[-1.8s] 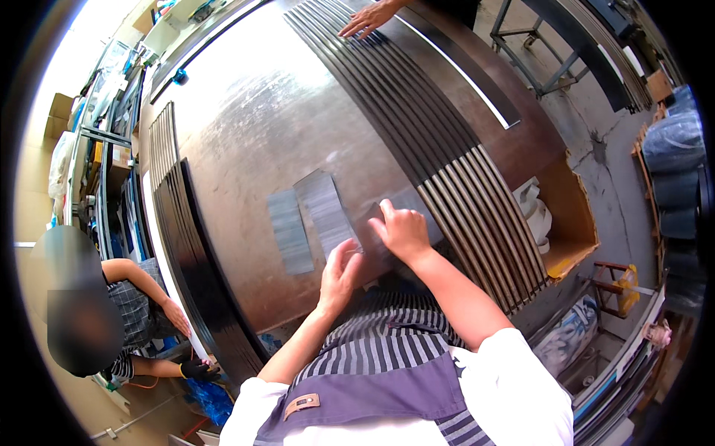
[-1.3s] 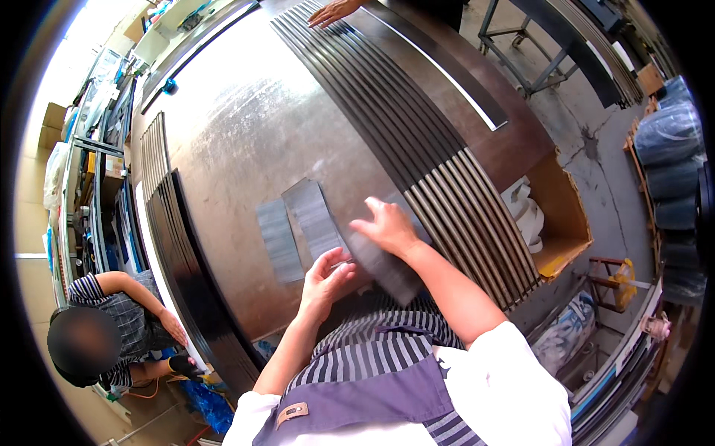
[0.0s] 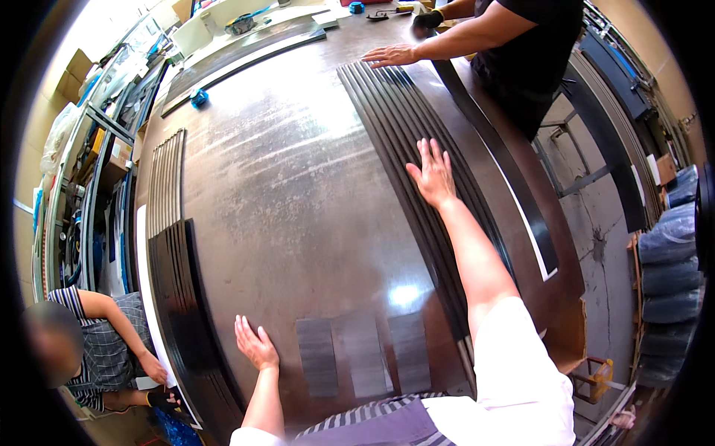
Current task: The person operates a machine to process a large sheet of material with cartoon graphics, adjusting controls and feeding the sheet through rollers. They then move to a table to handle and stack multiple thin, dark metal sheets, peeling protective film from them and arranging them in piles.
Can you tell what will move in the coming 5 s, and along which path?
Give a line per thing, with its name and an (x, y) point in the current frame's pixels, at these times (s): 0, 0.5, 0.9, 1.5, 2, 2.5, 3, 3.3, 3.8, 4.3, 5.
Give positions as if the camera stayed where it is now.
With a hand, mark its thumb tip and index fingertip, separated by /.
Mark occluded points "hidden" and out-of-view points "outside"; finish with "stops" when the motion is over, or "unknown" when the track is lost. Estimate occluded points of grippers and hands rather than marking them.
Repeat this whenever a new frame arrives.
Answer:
right hand: (409, 166)/(424, 140) (403, 133)/(418, 113) (401, 133)/(413, 115) (403, 137)/(416, 120) (426, 170)/(434, 153) (424, 277)/(426, 262) (406, 332)/(410, 317) (430, 240)/(432, 229) (422, 147)/(424, 141) (404, 137)/(415, 124) (404, 137)/(416, 123)

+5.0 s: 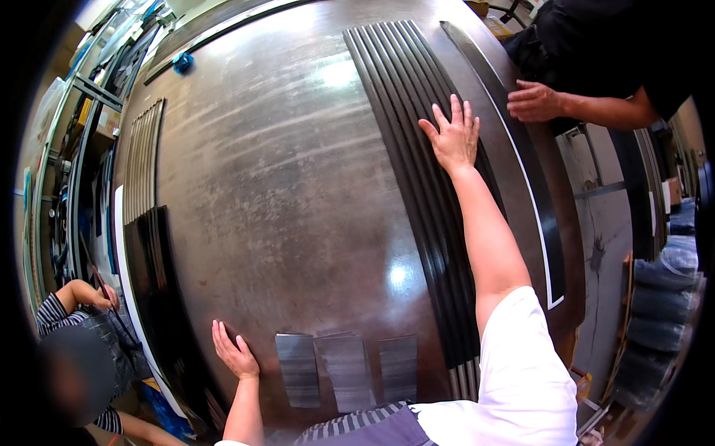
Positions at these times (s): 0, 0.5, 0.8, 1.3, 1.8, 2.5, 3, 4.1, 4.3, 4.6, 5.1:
thin dark sheet: (399, 369) (399, 369) (399, 369) (399, 369) (399, 369) (399, 369) (399, 369) (399, 369) (399, 369) (399, 369) (409, 358)
right hand: (420, 125)/(435, 108) (426, 138)/(439, 123) (431, 123)/(437, 110) (442, 129)/(431, 101) (444, 130)/(430, 100) (446, 131)/(424, 87) (447, 126)/(432, 87) (389, 430)/(388, 423) (385, 430)/(384, 424) (406, 385)/(424, 370) (405, 367)/(430, 345)

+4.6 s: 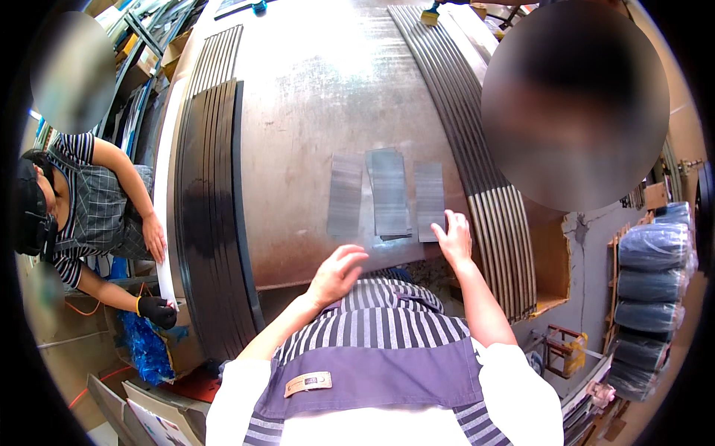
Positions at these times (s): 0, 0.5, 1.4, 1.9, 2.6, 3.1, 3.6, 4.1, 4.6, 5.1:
thin dark sheet: (430, 202) (433, 201) (418, 229) (431, 236) (427, 212) (419, 237) (392, 222) (375, 225) (342, 191) (346, 186)
stack of thin grey sheets: (389, 193) (389, 193) (389, 193) (389, 193) (389, 193) (389, 193) (389, 193) (389, 193) (405, 186) (423, 158)
left hand: (357, 268)/(364, 258) (301, 409)/(528, 362) outside/(479, 353) (426, 245)/(428, 242) (401, 245)/(397, 233) (393, 214)/(392, 205) (394, 225)/(395, 216) (360, 232)/(362, 219) (357, 229)/(345, 197) (372, 230)/(370, 205)
right hand: (433, 227)/(447, 213) (428, 221)/(448, 197) (434, 195)/(432, 182) (427, 208)/(432, 200) (429, 183)/(434, 185) (390, 179)/(372, 205) (395, 169)/(382, 184) (381, 178)/(375, 183) (387, 206)/(392, 176) (407, 202)/(425, 191)

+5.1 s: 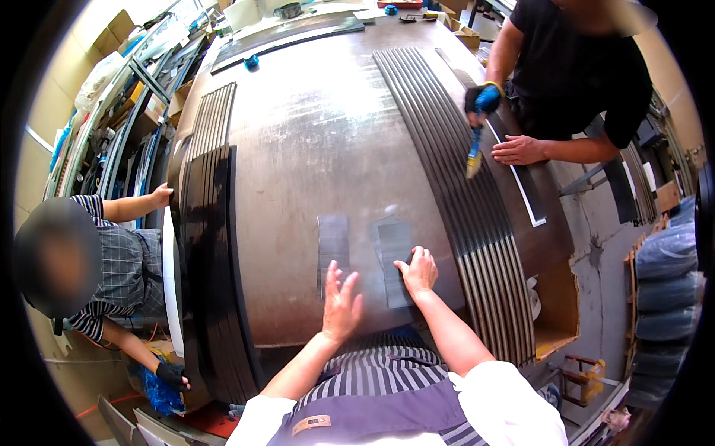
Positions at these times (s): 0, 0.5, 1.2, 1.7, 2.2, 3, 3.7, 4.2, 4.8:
thin dark sheet: (393, 259) (391, 283) (466, 297) (392, 304) (373, 290) (322, 270) stops
thin dark sheet: hidden hidden hidden hidden hidden (395, 260) (441, 283) (409, 306) (389, 287)
left hand: (359, 297)/(355, 275) (379, 296)/(370, 278) (398, 312)/(398, 302) (379, 281)/(381, 281) (381, 297)/(380, 283) (364, 285)/(356, 271) (396, 303)/(394, 292) (390, 283)/(392, 280) (391, 302)/(395, 299)
right hand: (397, 263)/(416, 251) (401, 278)/(408, 274) (437, 261)/(443, 258) (380, 259)/(372, 279) (376, 246)/(366, 255) (400, 269)/(410, 268) (436, 253)/(444, 250) (391, 259)/(379, 280) (386, 239)/(376, 257)

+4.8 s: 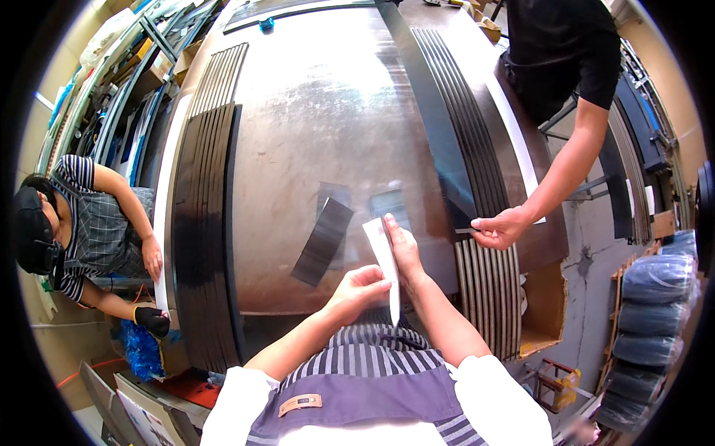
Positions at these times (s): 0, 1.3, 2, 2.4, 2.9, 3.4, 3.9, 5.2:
thin dark sheet: hidden (362, 278) (413, 313) (372, 313) (345, 317) (358, 276) (369, 295) (300, 224)
left hand: (388, 281)/(392, 278) (359, 276)/(359, 268) (371, 300)/(373, 286) (354, 292)/(362, 282) (331, 270)/(327, 264) (359, 292)/(364, 286) (368, 299)/(366, 296) (337, 258)/(318, 233)
right hand: (390, 216)/(377, 233) (375, 295)/(377, 279) (412, 281)/(423, 279) (357, 255)/(342, 271) (340, 240)/(332, 267) (365, 220)/(353, 238) (377, 239)/(367, 255) (380, 278)/(386, 273)

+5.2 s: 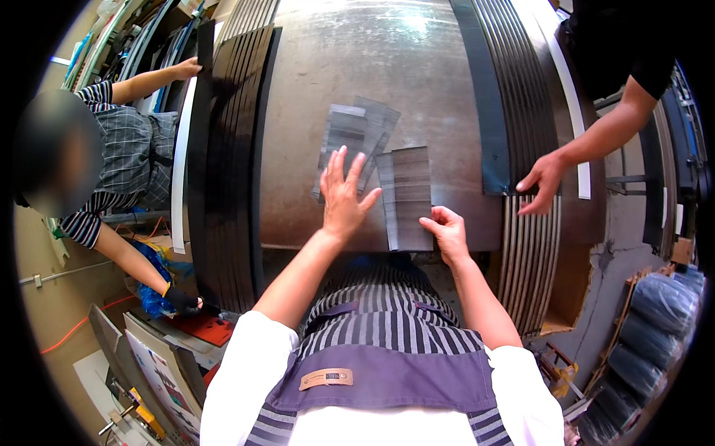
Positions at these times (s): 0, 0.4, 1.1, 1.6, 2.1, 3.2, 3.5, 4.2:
thin dark sheet: (412, 198) (432, 245) (431, 247) (423, 262) (425, 230) (343, 177) stops
thin dark sheet: hidden hidden hidden hidden hidden (424, 236) (498, 233) (425, 255)
left hand: (378, 193)/(360, 163) (428, 249)/(426, 241) (418, 224)/(424, 216) (424, 215)/(420, 208) (431, 227)/(431, 223) (422, 234)/(417, 238) (428, 246)/(425, 236) (418, 214)/(415, 212)
right hand: (420, 222)/(427, 217) (426, 206)/(438, 199) (422, 190)/(407, 214) (434, 184)/(417, 207) (450, 170)/(432, 185) (423, 206)/(430, 199) (468, 192)/(475, 192) (433, 190)/(414, 206)

